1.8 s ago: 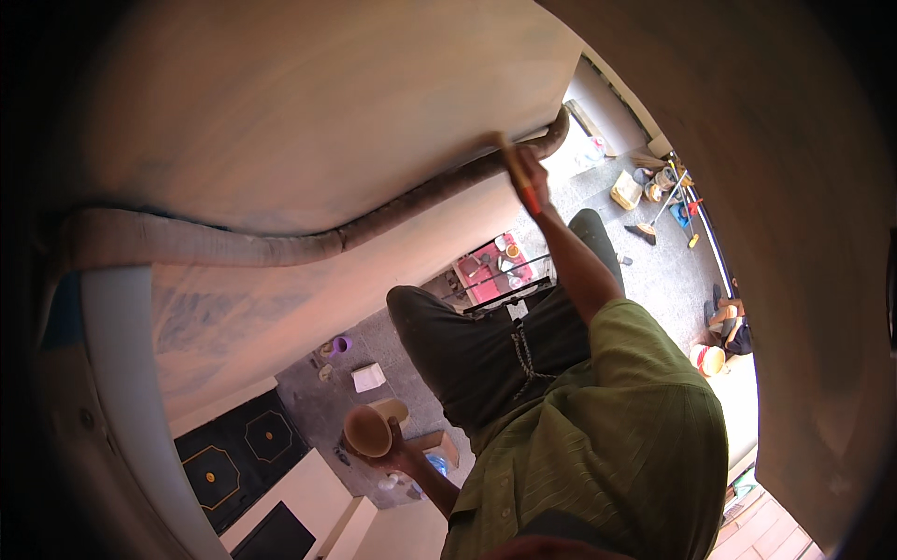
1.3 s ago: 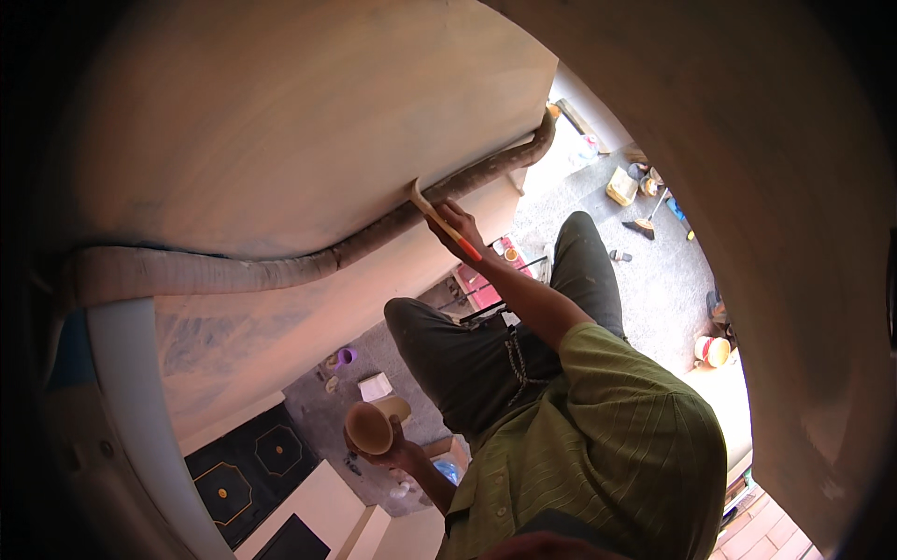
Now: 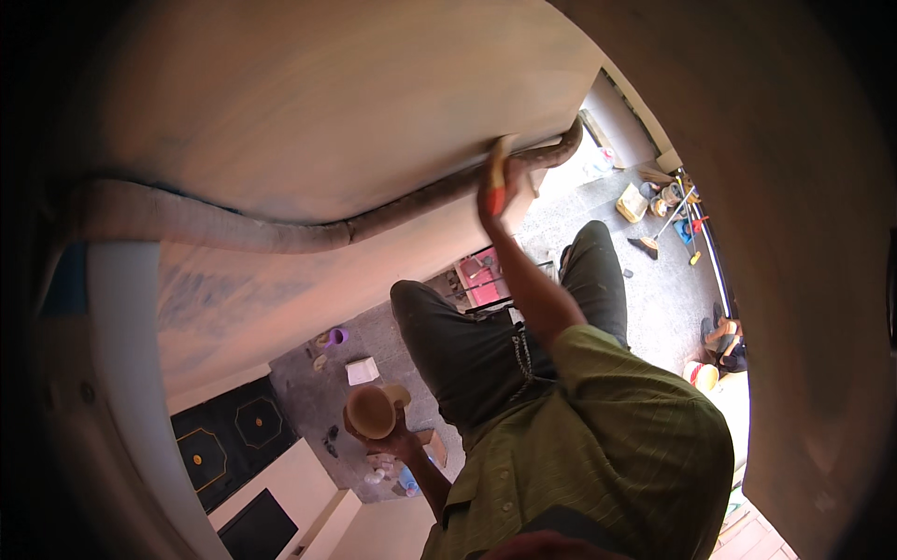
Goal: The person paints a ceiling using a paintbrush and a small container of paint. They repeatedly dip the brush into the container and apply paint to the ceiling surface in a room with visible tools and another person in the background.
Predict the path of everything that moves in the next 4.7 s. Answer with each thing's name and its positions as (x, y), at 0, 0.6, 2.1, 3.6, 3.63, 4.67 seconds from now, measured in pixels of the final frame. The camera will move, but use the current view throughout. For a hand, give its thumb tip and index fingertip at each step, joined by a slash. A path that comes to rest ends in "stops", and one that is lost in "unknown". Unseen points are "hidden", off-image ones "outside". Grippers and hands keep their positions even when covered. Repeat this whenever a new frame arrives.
wooden paintbrush with red handle tip: (498, 174) (524, 180) (204, 195) (231, 213) (250, 217) (310, 251)
small beige paint mug: (373, 410) (359, 412) (358, 417) (355, 419) (356, 418) (354, 426)
left hand: (397, 401)/(351, 409) (383, 400)/(338, 409) (381, 405)/(338, 415) (376, 409)/(335, 420) stops
right hand: (485, 165)/(491, 169) (515, 176)/(514, 157) (190, 195)/(162, 191) (226, 205)/(202, 195) (243, 212)/(221, 202) (306, 243)/(295, 231)

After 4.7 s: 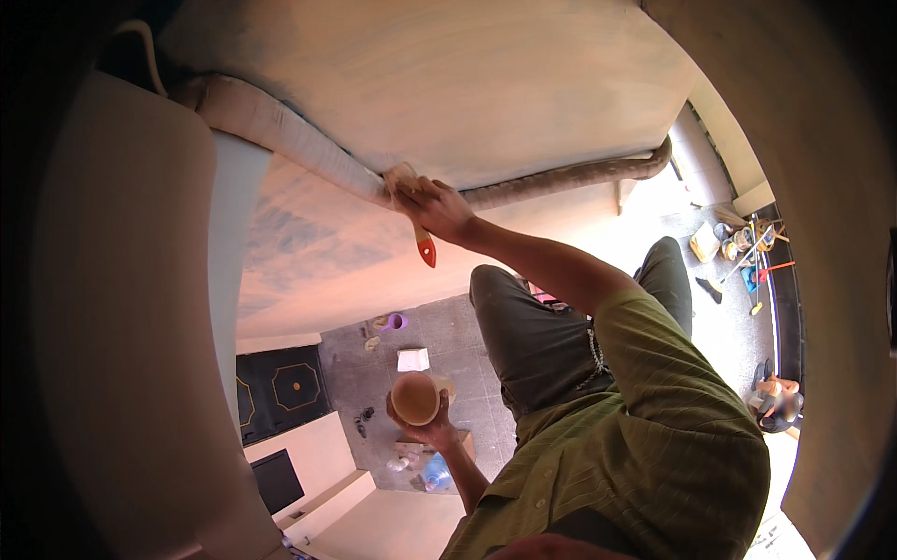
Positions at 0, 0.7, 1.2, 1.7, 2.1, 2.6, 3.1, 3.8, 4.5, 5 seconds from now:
wooden paintbrush with red handle tip: (415, 217) (353, 173) (388, 175) (396, 182) (448, 175) (406, 170) (498, 187) (645, 156) (433, 197) (524, 197)
small beige paint mug: (416, 398) (422, 396) (417, 398) (423, 389) (428, 378) (431, 381) (433, 371) (441, 364) (434, 384) (437, 367)
left hand: (441, 389)/(396, 393) (449, 388)/(402, 389) (444, 388)/(397, 390) (456, 383)/(401, 382) (461, 368)/(407, 365) (463, 374)/(408, 372) (465, 367)/(411, 362) (472, 361)/(418, 354) (466, 376)/(410, 373) (469, 365)/(413, 360)
right hand: (412, 209)/(404, 195) (367, 165)/(352, 155) (392, 163)/(378, 153) (401, 177)/(381, 165) (428, 169)/(432, 155) (396, 171)/(400, 161) (468, 182)/(477, 176) (621, 137)/(628, 134) (430, 190)/(427, 178) (499, 190)/(504, 183)

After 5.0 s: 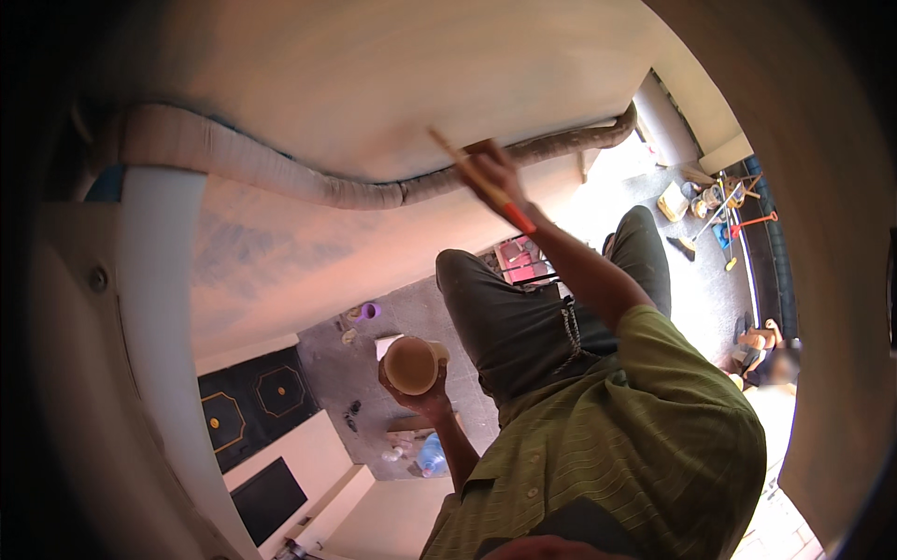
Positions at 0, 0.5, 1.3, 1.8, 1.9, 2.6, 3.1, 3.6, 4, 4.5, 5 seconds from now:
wooden paintbrush with red handle tip: (481, 179) (451, 176) (621, 459) (634, 483) (638, 475) (661, 450) (651, 444) (593, 275) (624, 247) (599, 248) (503, 281)
small beige paint mug: (411, 365) (414, 378) (424, 371) (427, 362) (429, 366) (440, 350) (441, 348) (460, 310) (484, 298) (501, 298) (503, 300)
left hand: (444, 360)/(386, 362) (447, 369)/(390, 371) (459, 362)/(401, 361) (461, 357)/(403, 353) (460, 359)/(404, 355) (477, 350)/(415, 340) (483, 340)/(418, 326) (493, 309)/(440, 287) (522, 305)/(463, 273) (541, 308)/(471, 269) (541, 311)/(474, 269)
right hand: (454, 175)/(458, 167) (440, 172)/(436, 156) (650, 511)/(634, 525) (677, 521)/(659, 531) (680, 513)/(662, 521) (679, 457)/(664, 444) (652, 393)/(641, 368) (560, 302)/(558, 286) (580, 260)/(578, 245) (556, 277)/(560, 250) (519, 305)/(513, 278)

